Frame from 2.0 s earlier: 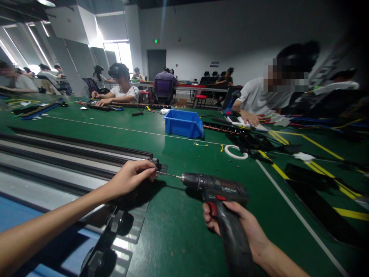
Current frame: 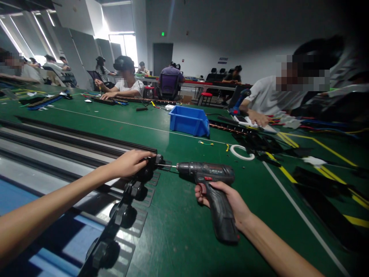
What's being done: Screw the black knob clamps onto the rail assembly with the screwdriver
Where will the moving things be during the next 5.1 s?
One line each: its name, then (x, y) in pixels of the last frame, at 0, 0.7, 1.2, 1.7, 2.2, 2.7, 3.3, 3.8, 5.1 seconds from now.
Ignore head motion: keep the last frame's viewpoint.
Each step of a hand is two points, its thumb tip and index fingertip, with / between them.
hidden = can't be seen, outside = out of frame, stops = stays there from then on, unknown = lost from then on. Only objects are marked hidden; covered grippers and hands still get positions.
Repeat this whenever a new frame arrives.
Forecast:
black and red cordless screwdriver: (212, 185) (212, 185) (210, 184) (208, 185) (218, 179) (210, 175) (206, 176) (208, 177) (208, 177)
left hand: (146, 162)/(157, 156) (146, 163)/(157, 156) (147, 163)/(157, 156) (147, 162)/(156, 155) (146, 152)/(140, 158) (142, 152)/(134, 160) (141, 152)/(134, 160) (141, 151)/(135, 159) (137, 148)/(132, 157)
right hand: (209, 182)/(200, 186) (204, 182)/(200, 191) (202, 183)/(199, 190) (203, 183)/(197, 187) (216, 179)/(209, 173) (212, 175)/(203, 180) (206, 175)/(211, 180) (153, 180)/(157, 157) (150, 181)/(149, 159)

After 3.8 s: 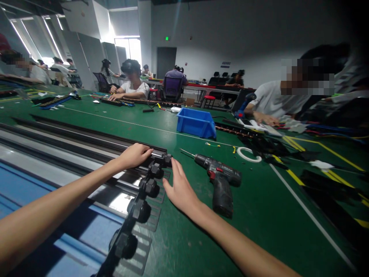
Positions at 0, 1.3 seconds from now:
right hand: (166, 178)/(170, 156) (163, 179)/(162, 158)

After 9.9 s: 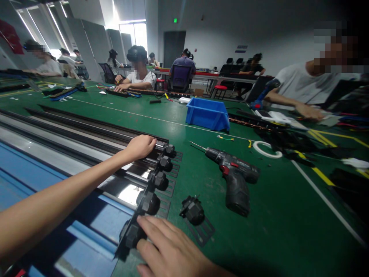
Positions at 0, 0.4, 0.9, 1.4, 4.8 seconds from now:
black knob clamp with slotted plate: (195, 214) (195, 214) (195, 214) (195, 214) (261, 153)
right hand: (140, 271)/(142, 248) (140, 272)/(141, 248) (141, 261)/(141, 246) (184, 222)/(183, 194) (249, 156)/(255, 146)

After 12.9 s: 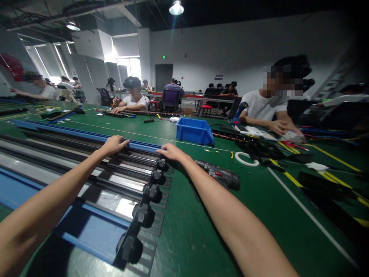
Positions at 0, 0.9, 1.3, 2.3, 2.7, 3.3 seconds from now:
right hand: (156, 152)/(163, 156) (173, 157)/(174, 162) (171, 161)/(168, 163) (178, 146)/(174, 144) outside/(91, 231) (92, 275)/(100, 238)

